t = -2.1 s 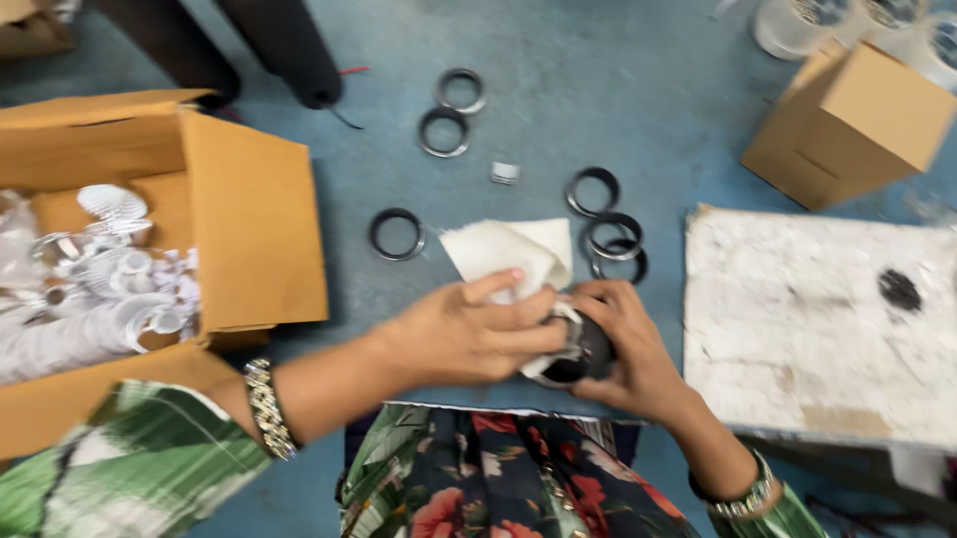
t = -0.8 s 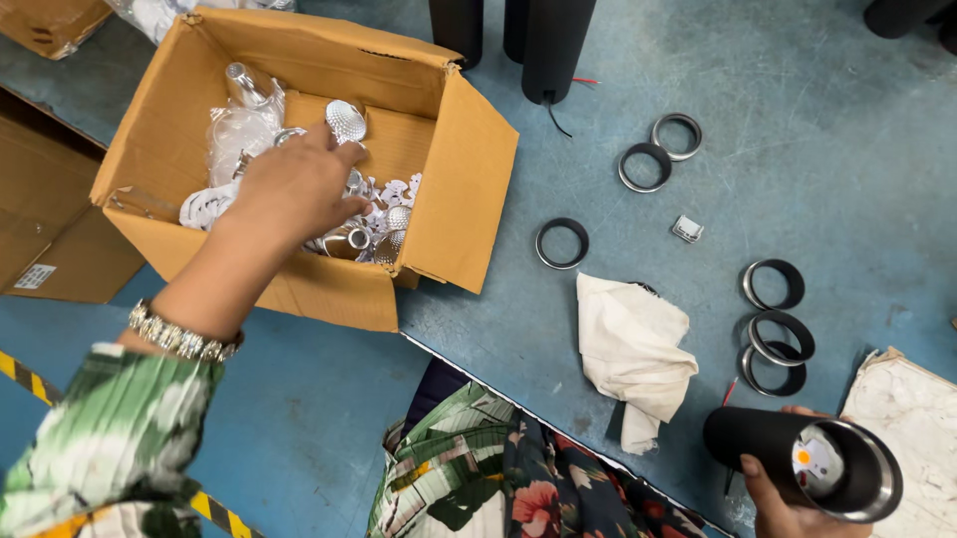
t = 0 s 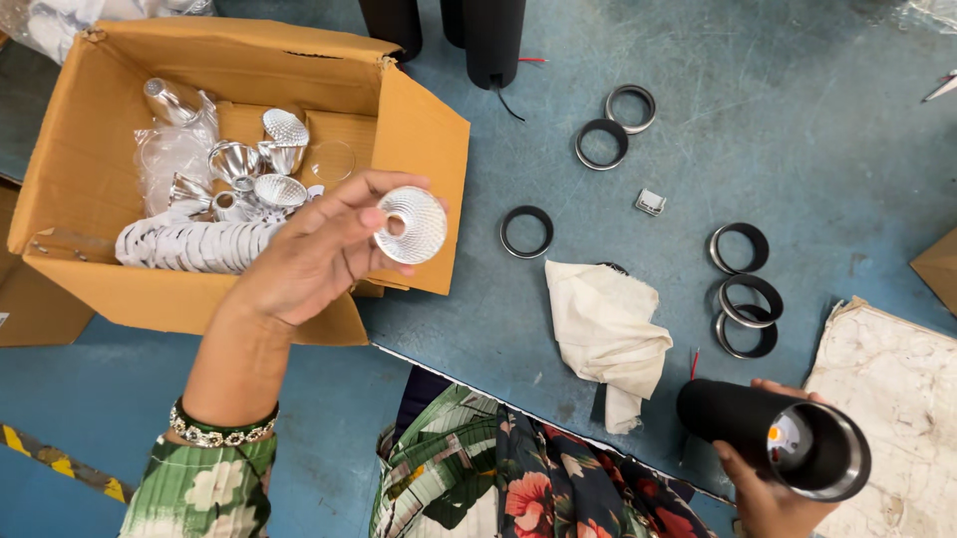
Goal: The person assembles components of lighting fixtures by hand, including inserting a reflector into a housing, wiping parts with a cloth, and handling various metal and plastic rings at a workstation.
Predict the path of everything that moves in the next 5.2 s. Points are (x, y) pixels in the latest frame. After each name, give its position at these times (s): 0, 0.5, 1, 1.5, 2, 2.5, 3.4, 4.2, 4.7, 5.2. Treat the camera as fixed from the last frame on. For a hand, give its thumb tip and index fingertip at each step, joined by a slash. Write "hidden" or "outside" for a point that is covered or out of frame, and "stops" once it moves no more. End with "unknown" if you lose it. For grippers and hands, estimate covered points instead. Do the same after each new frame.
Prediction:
black cylindrical lamp housing: (773, 433) (809, 429) (807, 419) (777, 396) stops
silver faceted reflector: (410, 226) (215, 167) (282, 140) (278, 122) (514, 387) (600, 413) (625, 401) (626, 391) (645, 389) (648, 399)
clear glass disc: (336, 161) (336, 161) (336, 161) (431, 258) (573, 403) (650, 425) hidden hidden hidden hidden
left hand: (379, 206)/(419, 182) (176, 161)/(188, 122) (316, 193)/(302, 172) (341, 187)/(327, 144) (535, 439)/(565, 383) (628, 393)/(650, 381) (619, 398)/(650, 371) (629, 392)/(645, 363) (636, 394)/(649, 358) (627, 408)/(642, 361)
right hand: (719, 439)/(810, 396) (784, 428)/(840, 405) (778, 422)/(824, 387) (732, 409)/(815, 370) (665, 505)/(728, 450) (641, 456)/(682, 393) (616, 437)/(660, 367) (641, 404)/(636, 360) (659, 397)/(641, 362) (662, 409)/(639, 367)

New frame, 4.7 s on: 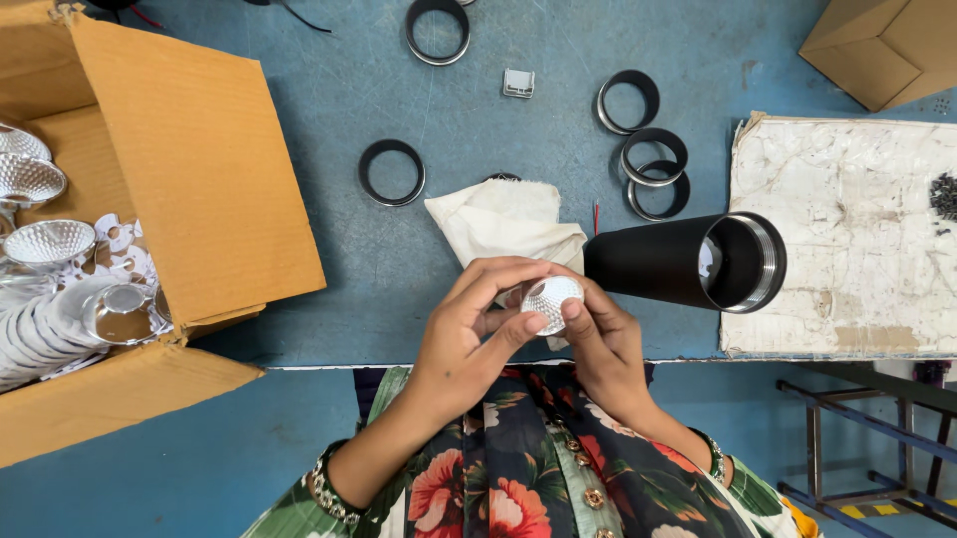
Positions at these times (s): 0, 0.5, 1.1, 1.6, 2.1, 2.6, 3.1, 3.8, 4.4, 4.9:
silver faceted reflector: (552, 305) (557, 315) (495, 308) (547, 309) (546, 316) (539, 311) (537, 312) (544, 323) (579, 285) (572, 272)
left hand: (540, 321)/(544, 273) (535, 338)/(538, 280) (475, 316)/(479, 272) (543, 326)/(539, 279) (540, 327)/(538, 295) (528, 308)/(528, 284) (537, 319)/(534, 289) (548, 366)/(555, 279) (578, 333)/(584, 232) (575, 331)/(583, 223)
right hand: (569, 305)/(546, 269) (575, 317)/(545, 276) (519, 313)/(509, 271) (550, 296)/(531, 278) (548, 308)/(532, 289) (557, 312)/(530, 279) (542, 302)/(530, 291) (669, 444)/(646, 350) unknown

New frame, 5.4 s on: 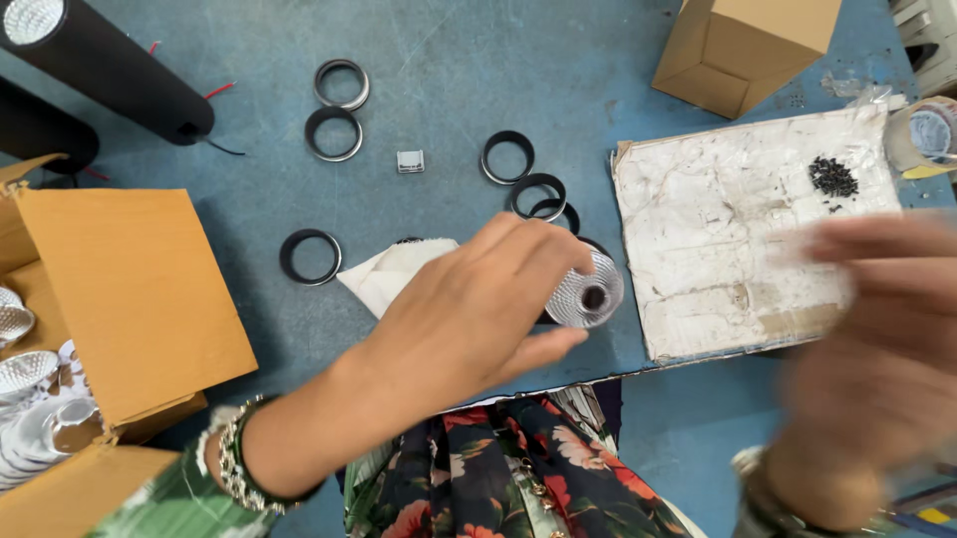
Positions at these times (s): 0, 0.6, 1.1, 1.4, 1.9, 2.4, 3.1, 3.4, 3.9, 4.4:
black cylindrical lamp housing: (580, 284) (580, 284) (563, 286) (570, 288) (571, 290) (568, 294) (571, 293) (565, 292) (567, 277) (563, 276)
silver faceted reflector: (583, 288) (568, 285) (562, 287) (569, 283) (568, 284) (562, 292) (570, 293) (562, 291) (563, 275) (560, 268)
clear glass disc: (583, 288) (568, 285) (564, 287) (570, 283) (568, 284) (563, 292) (571, 293) (564, 291) (563, 275) (560, 268)
left hand: (569, 344)/(577, 267) (561, 340)/(563, 286) (533, 338)/(543, 305) (536, 346)/(548, 299) (526, 336)/(545, 288) (527, 349)/(545, 307) (526, 336)/(547, 305) (531, 338)/(549, 308) (520, 321)/(540, 290) (536, 313)/(543, 283)
right hand: (736, 319)/(751, 265) (573, 331)/(587, 302) (563, 330)/(583, 313) (559, 334)/(583, 302) (557, 340)/(576, 292) (560, 336)/(579, 292) (563, 333)/(596, 320) (555, 332)/(583, 317) (553, 318)/(582, 293) (570, 309)/(579, 315)

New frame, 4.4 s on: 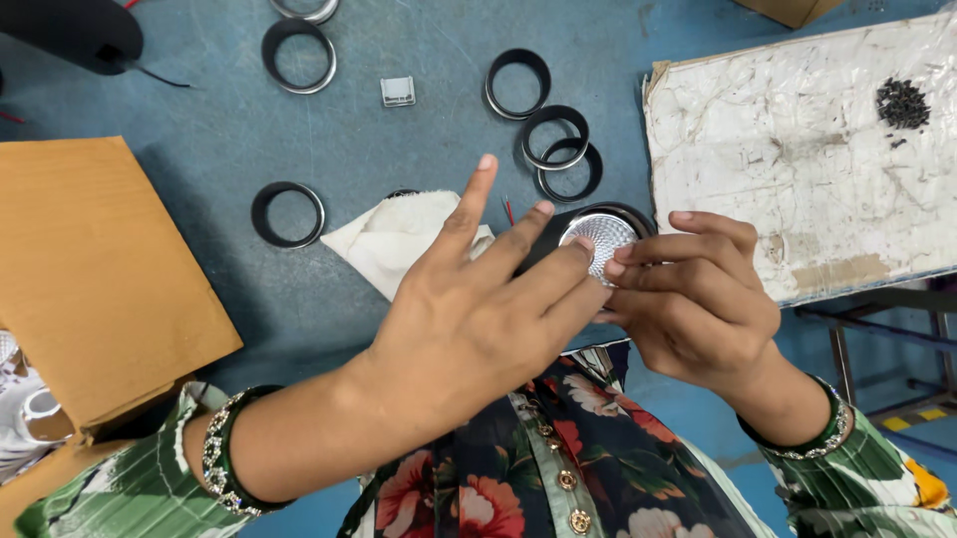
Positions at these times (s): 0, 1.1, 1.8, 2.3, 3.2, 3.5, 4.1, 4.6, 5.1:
black cylindrical lamp housing: (595, 250) (600, 265) (602, 278) (601, 289) (604, 251) (608, 267) (617, 269) (608, 272) (602, 262)
silver faceted reflector: (600, 248) (599, 273) (603, 281) (605, 290) (595, 246) (597, 254) (603, 255) (597, 259) (592, 254)
black ring with silver rim: (555, 138) (555, 138) (555, 138) (555, 138) (496, 100) (642, 265) (656, 267) (676, 277) (639, 268)
clear glass disc: (600, 248) (599, 273) (604, 281) (605, 290) hidden hidden hidden hidden hidden
left hand: (572, 307)/(582, 272) (598, 239)/(575, 228) (586, 270)/(573, 237) (578, 243)/(575, 205) (515, 155)/(511, 45) (633, 346)/(699, 233) (644, 343)/(703, 254) (648, 339)/(746, 287) (639, 333)/(622, 245)
right hand: (605, 292)/(617, 302) (595, 319)/(605, 306) (593, 334)/(621, 319) (592, 345)/(657, 313) (586, 307)/(659, 242) (576, 303)/(643, 218) (582, 299)/(633, 217) (563, 304)/(615, 227) (537, 286)/(576, 211)

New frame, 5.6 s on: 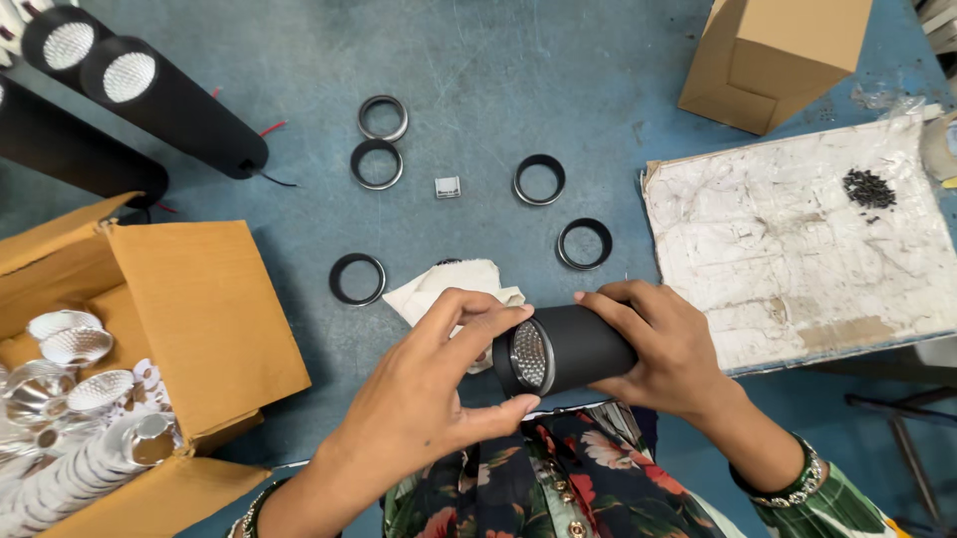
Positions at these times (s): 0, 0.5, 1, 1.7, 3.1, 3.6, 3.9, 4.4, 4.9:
black cylindrical lamp housing: (571, 348) (561, 359) (580, 391) (578, 357) (577, 343) (585, 354) (567, 343) (583, 382) (567, 305)
silver faceted reflector: (528, 354) (523, 365) (540, 399) (528, 357) (528, 343) (537, 348) (523, 344) (547, 322) (568, 303)
black ring with silver rim: (523, 356) (510, 364) (533, 396) (518, 356) (518, 346) (530, 352) (509, 346) (530, 398) (570, 303)
left hand: (532, 412)/(527, 309) (520, 423)/(515, 326) (501, 446)/(557, 390) (533, 407)/(517, 311) (528, 389)/(514, 302) (515, 412)/(526, 365) (524, 394)/(511, 307) (508, 425)/(563, 393) (550, 290)/(560, 253)
right hand: (577, 368)/(580, 293) (571, 387)/(568, 306) (603, 440)/(556, 357) (599, 392)/(587, 307) (602, 381)/(584, 300) (598, 404)/(575, 317) (589, 384)/(572, 302) (615, 427)/(551, 362) (556, 356)/(540, 272)

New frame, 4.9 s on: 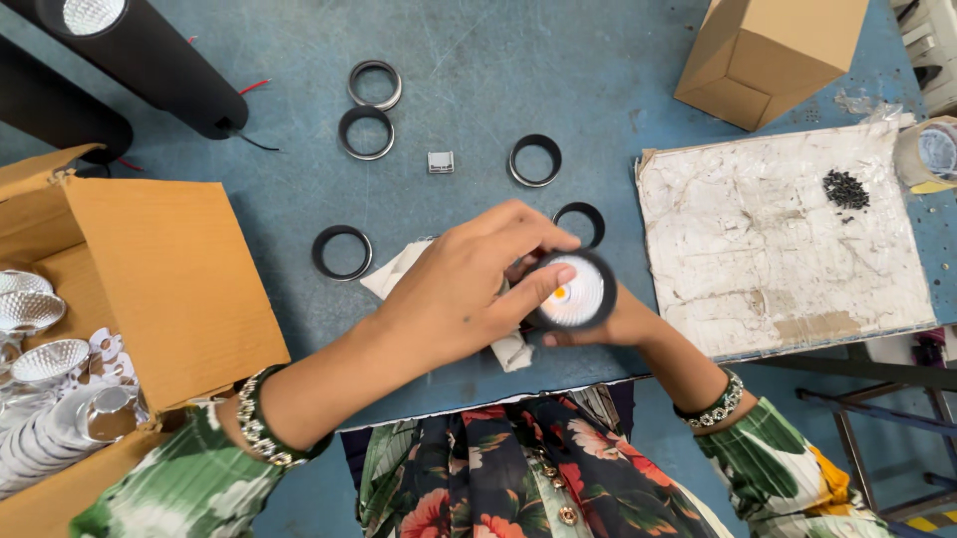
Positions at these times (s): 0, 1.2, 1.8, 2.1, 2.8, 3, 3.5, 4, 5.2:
black cylindrical lamp housing: (568, 293) (584, 291) (571, 290) (569, 290) (565, 290) (562, 291) (563, 294) (558, 287) (543, 297)
silver faceted reflector: (570, 290) (585, 291) (572, 290) (570, 290) (565, 290) (564, 291) (564, 294) (560, 286) (543, 299)
black ring with silver rim: (573, 290) (590, 291) (577, 290) (574, 289) (569, 289) (567, 289) (567, 294) (563, 284) (547, 297)
left hand: (563, 275)/(572, 238) (576, 263)/(544, 262) (571, 258)/(536, 258) (568, 255)/(534, 257) (553, 264)/(529, 261) (555, 258)/(525, 258) (547, 268)/(522, 266) (551, 253)/(515, 261) (537, 263)/(496, 271)
right hand: (549, 344)/(537, 259) (582, 337)/(612, 312) (579, 341)/(590, 317) (576, 336)/(586, 321) (573, 337)/(592, 315) (573, 340)/(585, 311) (568, 341)/(589, 314) (569, 330)/(577, 315) (556, 340)/(561, 331)

